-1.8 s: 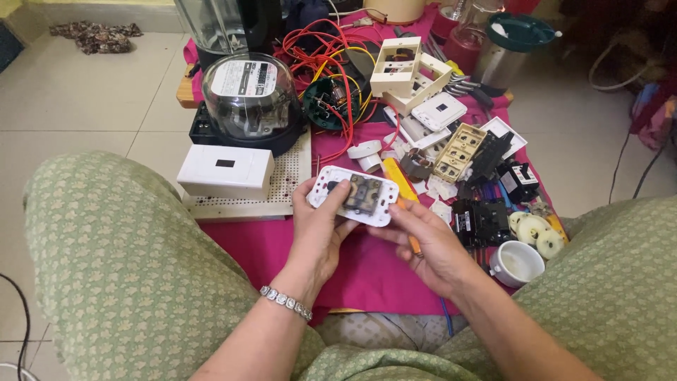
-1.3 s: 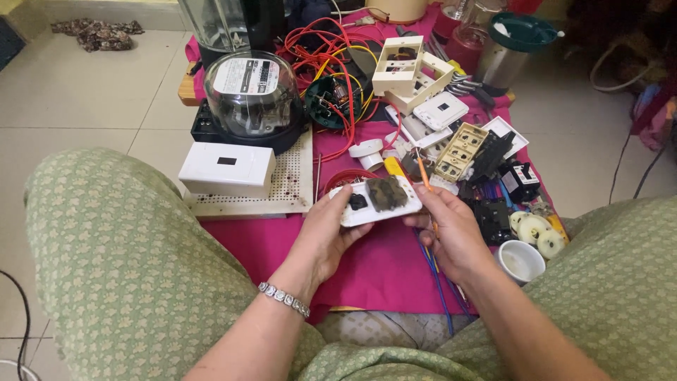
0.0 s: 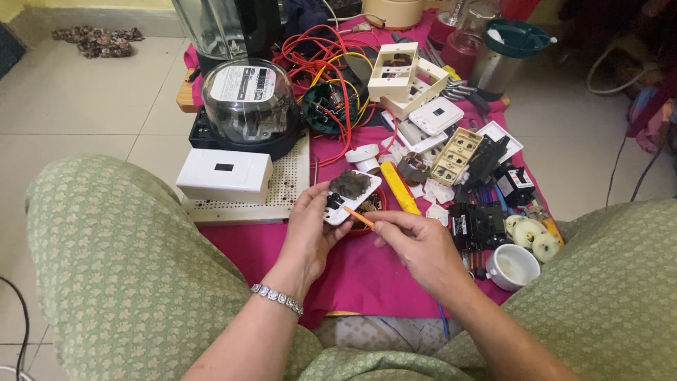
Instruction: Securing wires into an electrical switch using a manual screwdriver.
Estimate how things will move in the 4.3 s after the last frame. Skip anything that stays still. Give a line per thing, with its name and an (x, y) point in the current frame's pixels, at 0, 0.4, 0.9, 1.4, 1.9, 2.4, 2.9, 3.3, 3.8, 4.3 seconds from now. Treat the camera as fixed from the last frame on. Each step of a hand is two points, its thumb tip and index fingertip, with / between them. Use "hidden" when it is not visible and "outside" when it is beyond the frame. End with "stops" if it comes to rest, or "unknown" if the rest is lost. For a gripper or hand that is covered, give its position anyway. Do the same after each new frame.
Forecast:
white switch plate: (350, 196) (351, 196) (353, 195) (354, 189) (351, 186) stops
left hand: (321, 191)/(327, 183) (321, 192)/(327, 184) (326, 189)/(332, 180) (329, 186)/(335, 172) (327, 187)/(333, 170) (323, 187)/(330, 166) stops
right hand: (383, 229)/(369, 218) (383, 225)/(371, 217) (385, 222)/(374, 215) (383, 225)/(373, 217) (373, 239)/(367, 220) stops

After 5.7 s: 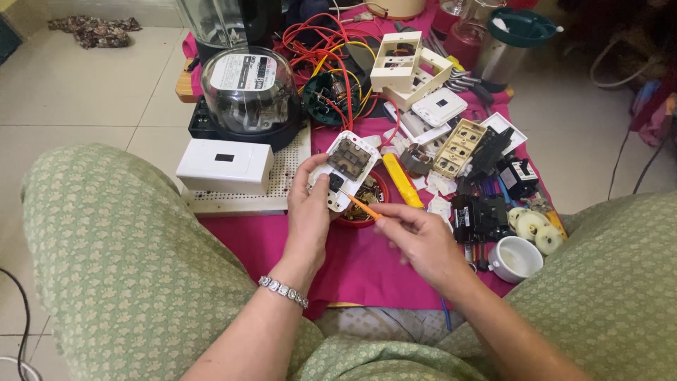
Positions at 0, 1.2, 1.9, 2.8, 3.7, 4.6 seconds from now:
left hand: (318, 177)/(324, 156) (324, 181)/(331, 156) (320, 177)/(325, 157) (327, 173)/(326, 168) (333, 175)/(327, 167) (348, 180)/(336, 160)

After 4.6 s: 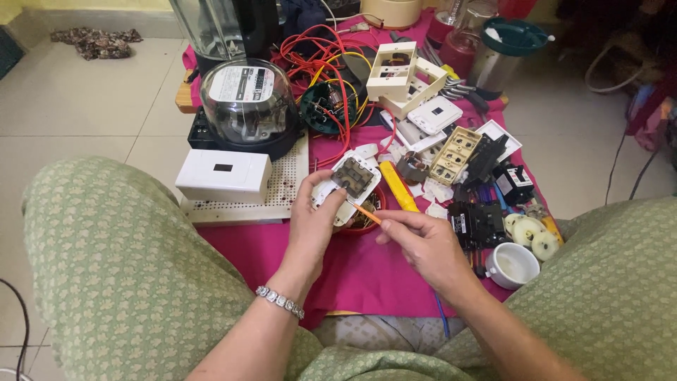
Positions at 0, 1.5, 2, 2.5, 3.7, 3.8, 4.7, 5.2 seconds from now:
left hand: (346, 192)/(334, 171) (342, 187)/(329, 170) (342, 189)/(329, 169) (341, 190)/(328, 171) (341, 190)/(328, 172) (342, 190)/(328, 172) (342, 189)/(329, 171) (321, 188)/(329, 166)

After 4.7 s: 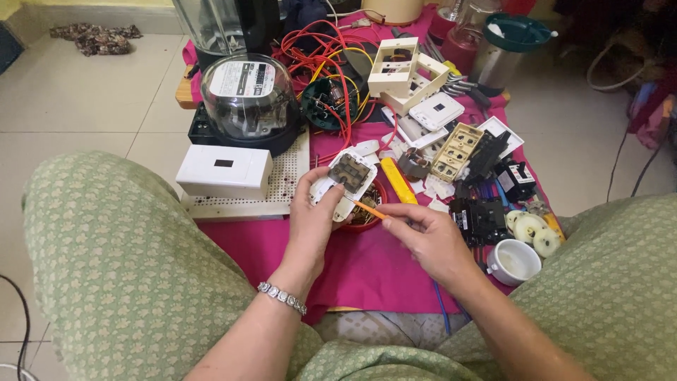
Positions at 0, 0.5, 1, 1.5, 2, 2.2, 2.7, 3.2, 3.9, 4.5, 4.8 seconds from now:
left hand: (342, 187)/(329, 169) (321, 186)/(329, 164) (319, 187)/(327, 163) (317, 187)/(324, 164) (322, 182)/(321, 169) (324, 183)/(323, 169) (322, 186)/(325, 166) (320, 189)/(325, 164) (319, 189)/(325, 164) (319, 188)/(325, 164) (313, 188)/(315, 165)

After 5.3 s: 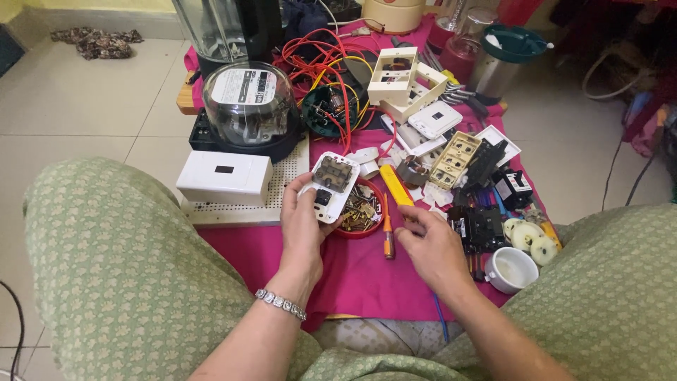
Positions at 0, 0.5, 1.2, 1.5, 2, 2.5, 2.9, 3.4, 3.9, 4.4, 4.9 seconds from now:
large yellow screwdriver: (401, 194) (401, 194) (401, 194) (401, 194) (402, 220) (399, 228) stops
black switch block: (461, 228) (461, 228) (461, 228) (461, 228) (461, 228) (462, 220) (451, 209) (416, 207) stops
right hand: (399, 235)/(400, 210) (419, 228)/(415, 211) (440, 232)/(434, 229) (423, 231)/(427, 233) (404, 231)/(412, 237) (451, 225)/(491, 226) (441, 223)/(467, 205) (486, 198)/(491, 197) (459, 241)/(468, 247) (446, 244)/(462, 247) (441, 231)/(450, 225)

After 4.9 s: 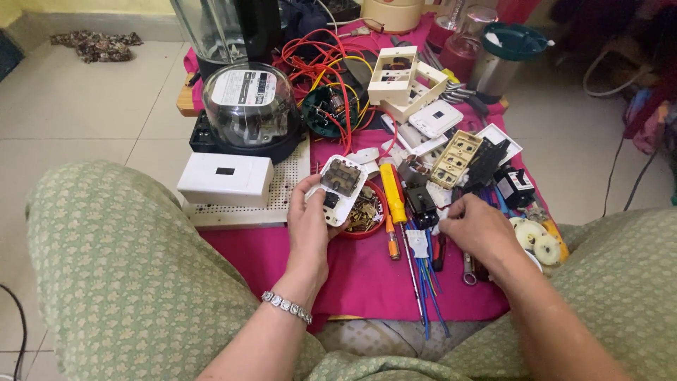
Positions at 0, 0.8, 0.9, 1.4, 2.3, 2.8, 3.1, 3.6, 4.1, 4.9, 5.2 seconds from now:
white switch plate: (337, 189) (340, 189) (341, 191) (345, 189) (346, 190) (356, 193) (352, 190) (357, 190) (363, 191) stops
short red wires: (453, 203) (465, 163) (444, 147) (407, 164) (377, 185) (376, 210) (375, 215) (383, 225) (385, 229) stops
left hand: (320, 191)/(319, 175) (321, 192)/(322, 175) (322, 194)/(322, 176) (326, 196)/(336, 167) (332, 188)/(341, 193) (334, 190)/(341, 192) (344, 193)/(349, 193) (362, 197)/(362, 193) (362, 198)/(365, 198) stops
right hand: (443, 229)/(452, 223) (467, 173)/(479, 146) (451, 178)/(458, 155) (422, 190)/(423, 171) (401, 204)/(394, 189) (388, 213)/(383, 195) (383, 218)/(378, 203) (381, 221)/(375, 214) stops

